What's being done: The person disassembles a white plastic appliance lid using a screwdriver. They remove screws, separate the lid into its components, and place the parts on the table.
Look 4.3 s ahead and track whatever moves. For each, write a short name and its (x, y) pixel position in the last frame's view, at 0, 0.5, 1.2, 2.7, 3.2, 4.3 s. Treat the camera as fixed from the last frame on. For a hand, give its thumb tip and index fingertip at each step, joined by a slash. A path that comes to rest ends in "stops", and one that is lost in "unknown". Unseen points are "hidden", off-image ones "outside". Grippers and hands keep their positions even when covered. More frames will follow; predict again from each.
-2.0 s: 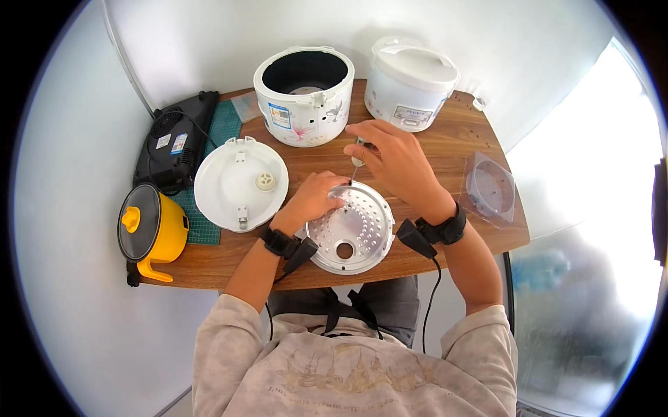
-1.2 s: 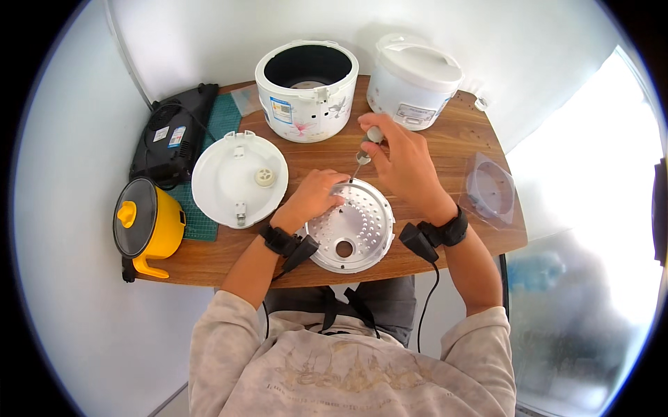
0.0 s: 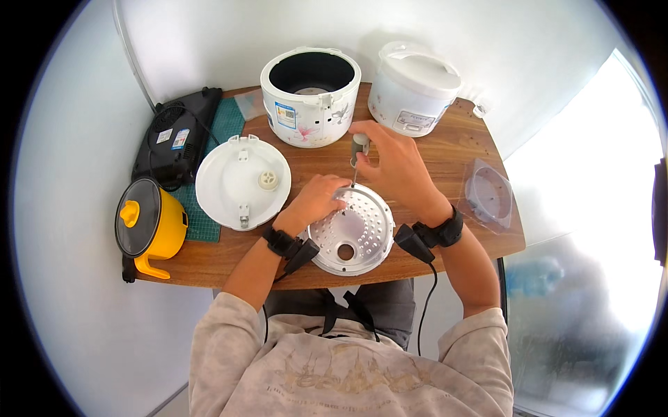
gray-handled screwdriver: (358, 154) (361, 154) (364, 157) (369, 152) stops
right hand: (359, 156)/(353, 132) (362, 153)/(356, 135) (362, 146)/(364, 123) (370, 142)/(372, 125) (361, 149)/(370, 131) (367, 151)/(376, 129)

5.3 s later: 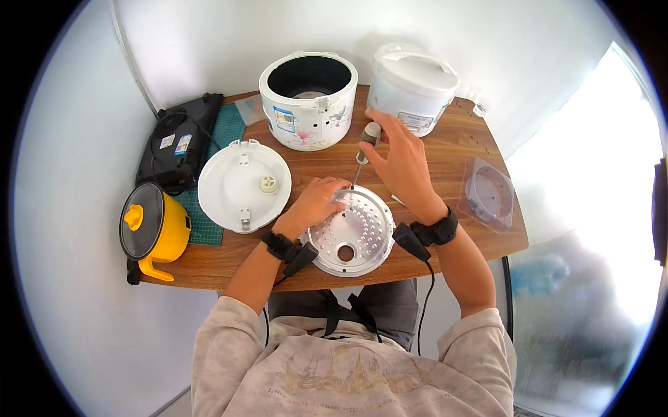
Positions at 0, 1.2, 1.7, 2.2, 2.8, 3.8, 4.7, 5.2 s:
gray-handled screwdriver: (365, 150) (362, 150) (363, 151) (366, 150) (372, 154) (412, 173) (406, 177) (389, 164)
small black screw: (352, 187) (373, 171) (378, 165) (371, 176) (359, 184) (375, 204) stops
right hand: (359, 148)/(366, 119) (360, 147)/(364, 126) (360, 149)/(363, 127) (362, 149)/(365, 127) (372, 150)/(374, 130) (417, 167)/(423, 149) (414, 174)/(418, 153) (396, 162)/(394, 145)

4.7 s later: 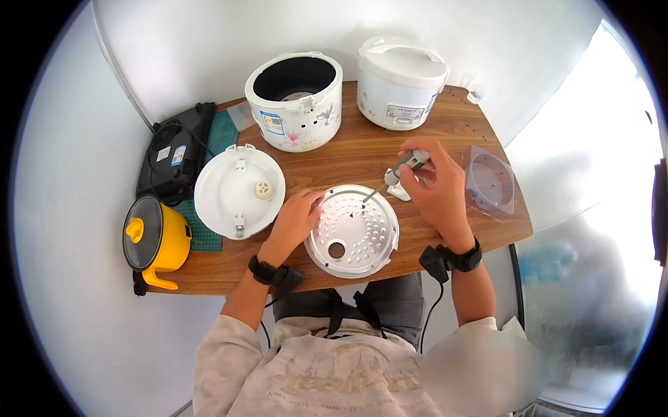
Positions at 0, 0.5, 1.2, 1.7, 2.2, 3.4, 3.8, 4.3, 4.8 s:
gray-handled screwdriver: (398, 172) (380, 159) (372, 156) (367, 156) (364, 158) (363, 155) (364, 156) (365, 151) (367, 156)
left hand: (317, 209)/(321, 194) (339, 195)/(348, 187) (342, 196)/(357, 186) stops
right hand: (406, 168)/(408, 146) (387, 157)/(384, 140) (378, 155)/(376, 139) (373, 156)/(367, 140) (369, 161)/(362, 144) (368, 156)/(361, 138) (363, 155)/(358, 130) (361, 148)/(366, 117) (357, 155)/(375, 138)

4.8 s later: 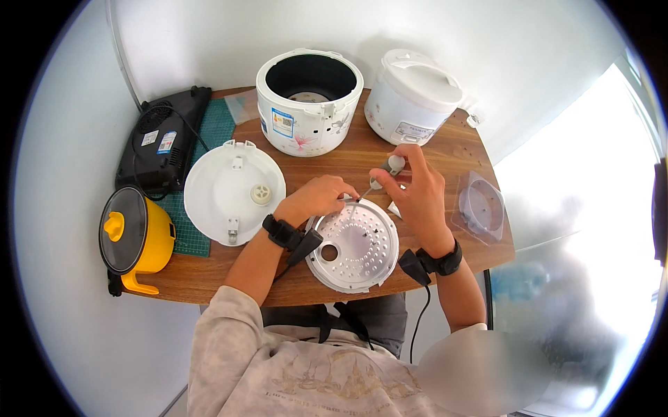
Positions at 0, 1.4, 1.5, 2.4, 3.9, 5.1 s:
right hand: (373, 172)/(393, 158) (370, 169)/(387, 157) (373, 170)/(389, 157) (377, 172)/(389, 159) (396, 183)/(397, 164) (374, 169)/(386, 142)

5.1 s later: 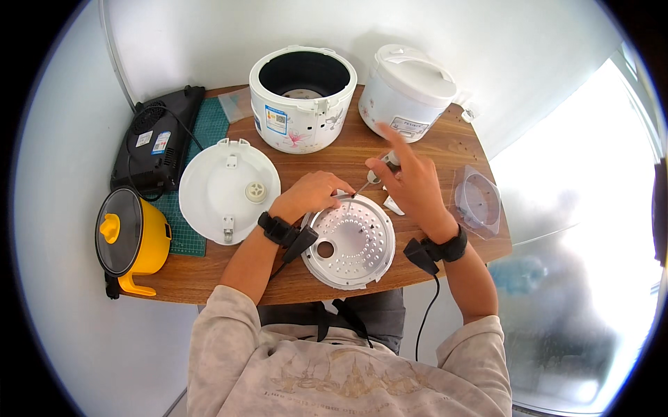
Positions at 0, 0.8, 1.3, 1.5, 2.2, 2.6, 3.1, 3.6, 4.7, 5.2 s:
right hand: (368, 164)/(380, 137) (372, 169)/(383, 155) (368, 170)/(381, 158) (368, 171)/(383, 155) (371, 170)/(390, 154) (364, 166)/(381, 149) (369, 153)/(392, 153) (374, 149)/(395, 151) (370, 157)/(385, 148) (366, 166)/(381, 148)

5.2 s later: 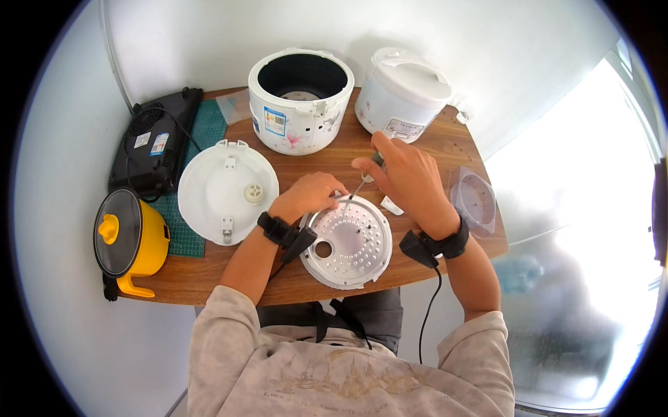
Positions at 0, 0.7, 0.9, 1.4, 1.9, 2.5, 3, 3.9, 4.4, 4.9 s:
gray-handled screwdriver: (372, 170) (376, 170) (375, 170) (376, 170) (375, 180) (407, 171) (411, 179) (429, 183) (421, 183) (391, 190)
left hand: (335, 207)/(345, 196) (335, 207)/(347, 196) (335, 206)/(347, 195) (336, 208)/(347, 195) (337, 208)/(346, 196) (350, 200)/(353, 196) (352, 198)/(346, 196) (356, 213)/(355, 210) (319, 204)/(314, 199) (308, 228)/(303, 210)
right hand: (365, 167)/(379, 150) (368, 167)/(383, 150) (369, 171)/(379, 152) (379, 173)/(381, 151) (388, 186)/(375, 176) (418, 180)/(411, 165) (421, 186)/(419, 171) (437, 192)/(440, 175) (425, 189)/(435, 168) (387, 192)/(404, 173)

